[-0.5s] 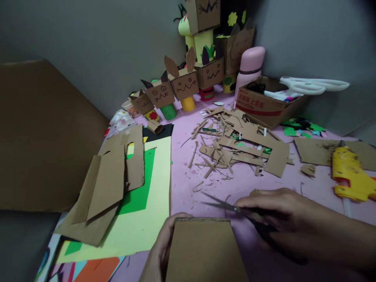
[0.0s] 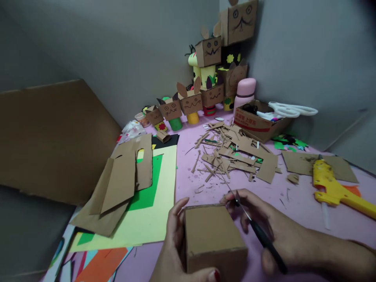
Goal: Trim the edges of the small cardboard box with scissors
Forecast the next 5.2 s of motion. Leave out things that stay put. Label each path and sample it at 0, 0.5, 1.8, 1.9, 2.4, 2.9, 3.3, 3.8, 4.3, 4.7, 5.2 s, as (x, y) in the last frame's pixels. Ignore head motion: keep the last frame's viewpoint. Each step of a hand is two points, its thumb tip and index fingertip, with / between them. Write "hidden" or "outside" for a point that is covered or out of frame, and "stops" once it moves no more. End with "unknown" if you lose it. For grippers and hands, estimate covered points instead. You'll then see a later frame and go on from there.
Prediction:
small brown cardboard box: (214, 241) (211, 232) (217, 235) (217, 234) (218, 231) (205, 223) (206, 224) (194, 223) (198, 225) stops
black-handled scissors: (247, 215) (253, 206) (247, 218) (246, 220) (240, 230) (241, 207) (237, 210) (246, 221) (248, 237) (250, 241) (252, 242)
left hand: (218, 272)/(190, 203) outside/(174, 198) (213, 261)/(189, 222) (210, 260)/(190, 221) (206, 244)/(207, 223) (196, 234)/(187, 231) (202, 240)/(184, 208) (190, 231)/(178, 194) (199, 230)/(182, 197) (200, 232)/(183, 197) (199, 234)/(184, 197)
right hand: outside/(226, 200) (254, 259)/(233, 196) (236, 242)/(230, 196) (238, 240)/(232, 199) (243, 241)/(234, 218) (236, 222)/(229, 199) (235, 233)/(225, 206) (256, 259)/(236, 221) (270, 263)/(241, 239) (273, 272)/(245, 249) (273, 262)/(252, 253)

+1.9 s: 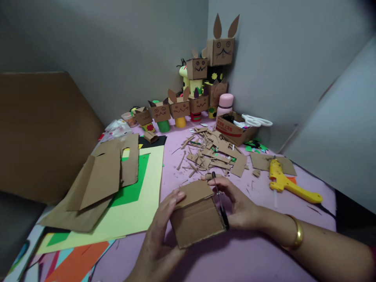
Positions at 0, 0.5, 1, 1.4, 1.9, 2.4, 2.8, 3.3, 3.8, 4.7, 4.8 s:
small brown cardboard box: (197, 214) (197, 210) (188, 206) (189, 209) (178, 207) (181, 210) (181, 209) (180, 210) (183, 210) (188, 211) (188, 212)
black-handled scissors: (220, 202) (214, 208) (216, 192) (213, 195) (220, 205) (221, 217) (222, 220) stops
left hand: (190, 237)/(175, 200) (187, 227)/(189, 201) (179, 219)/(173, 206) (184, 224)/(170, 194) (175, 210)/(165, 186) (182, 210)/(168, 190) (183, 210)/(169, 189) (182, 212)/(170, 189) (186, 212)/(171, 190) (191, 215)/(175, 192) (191, 216)/(176, 191)
right hand: (213, 220)/(210, 186) (217, 219)/(209, 195) (211, 202)/(208, 188) (210, 210)/(205, 194) (226, 232)/(213, 206) (236, 234)/(215, 218) (238, 240)/(218, 225) (238, 233)/(223, 226) (241, 228)/(221, 224) (246, 223)/(229, 226) (246, 222)/(229, 226)

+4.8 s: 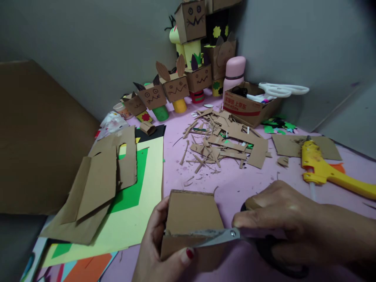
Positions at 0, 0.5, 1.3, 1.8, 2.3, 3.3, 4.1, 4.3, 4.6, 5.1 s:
small brown cardboard box: (194, 230) (198, 231) (200, 231) (200, 233) (202, 239) (206, 243) (209, 246) (209, 246) (196, 237) (191, 232)
black-handled scissors: (242, 237) (241, 237) (241, 240) (238, 232) (238, 240) (239, 250) (236, 252) (236, 254) (235, 211) (239, 232)
left hand: (197, 245)/(177, 197) (201, 250)/(179, 201) (207, 252)/(179, 203) (201, 248)/(179, 199) (206, 257)/(180, 200) (213, 269)/(184, 203) (219, 277)/(188, 206) (221, 276)/(188, 206) (196, 255)/(176, 199) (195, 247)/(170, 197)
right hand: (277, 238)/(253, 247) (277, 237)/(248, 245) (274, 241)/(242, 246) (253, 246)/(229, 231) (251, 271)/(237, 242) outside/(234, 251) (250, 278)/(232, 251) (248, 281)/(231, 253) (239, 249)/(224, 216) (253, 256)/(235, 234)

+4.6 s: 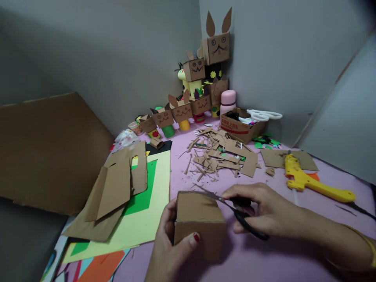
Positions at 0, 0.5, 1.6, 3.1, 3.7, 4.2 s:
small brown cardboard box: (200, 224) (196, 222) (207, 229) (211, 231) stops
black-handled scissors: (229, 205) (234, 224) (235, 233) (238, 236) (237, 234) (238, 237)
left hand: (200, 230)/(183, 198) (199, 228)/(179, 198) (213, 239)/(188, 203) (219, 243)/(192, 205) (212, 243)/(192, 205) (213, 240)/(194, 204)
right hand: (232, 233)/(222, 209) (245, 241)/(231, 225) (245, 245)/(231, 233) (247, 248)/(233, 231) stops

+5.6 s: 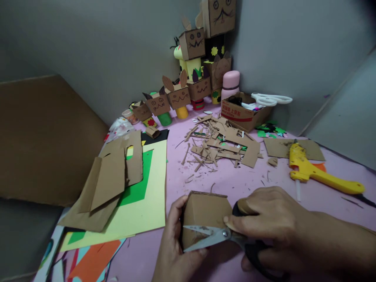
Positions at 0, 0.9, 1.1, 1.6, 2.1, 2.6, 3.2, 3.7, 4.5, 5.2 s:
small brown cardboard box: (209, 227) (209, 227) (209, 227) (210, 228) (210, 229) (209, 228) (209, 227) (188, 211) (167, 202) (160, 202)
black-handled scissors: (234, 237) (234, 237) (234, 237) (235, 238) (234, 239) (234, 237) (233, 235) (230, 190) (220, 202) (224, 188)
left hand: (210, 242)/(190, 198) (203, 244)/(190, 198) (203, 245)/(190, 198) (203, 246)/(193, 198) (210, 246)/(193, 200) (208, 241)/(193, 198) (207, 242)/(194, 198) (195, 239)/(160, 201) (178, 223)/(143, 211) (171, 220)/(136, 212)
right hand: (244, 248)/(226, 233) (241, 250)/(225, 230) (243, 251)/(228, 233) (240, 251)/(228, 233) (241, 257)/(225, 234) (238, 254)/(227, 230) (237, 252)/(228, 233) (224, 205)/(221, 191) (223, 211)/(213, 200) (223, 195)/(217, 189)

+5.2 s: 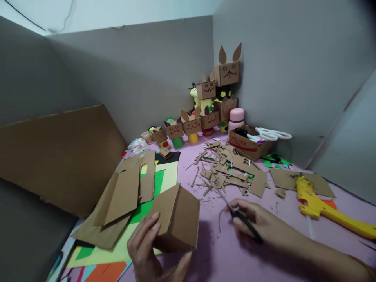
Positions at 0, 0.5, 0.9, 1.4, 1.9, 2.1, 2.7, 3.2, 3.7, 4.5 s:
small brown cardboard box: (175, 219) (171, 221) (176, 218) (183, 221) (183, 221) (189, 223) (212, 230) (191, 210) (191, 205) (191, 205)
black-handled scissors: (234, 213) (232, 216) (230, 261) (231, 239) (232, 229) (243, 212) (239, 235) (231, 219) (229, 223) (228, 226)
left hand: (182, 241)/(156, 225) (173, 239)/(143, 217) (182, 239)/(161, 228) (187, 240)/(164, 218) (187, 240)/(168, 221) (196, 246)/(192, 235) (200, 236)/(188, 205) (185, 221)/(164, 194) (179, 231)/(162, 193) (195, 226)/(166, 195)
right hand: (233, 219)/(227, 214) (233, 201)/(223, 228) outside/(219, 254) (229, 261)/(222, 244) (230, 251)/(219, 225) (239, 261)/(223, 201) (229, 256)/(223, 211) (225, 233)/(220, 195) (226, 236)/(219, 200) (226, 237)/(217, 203)

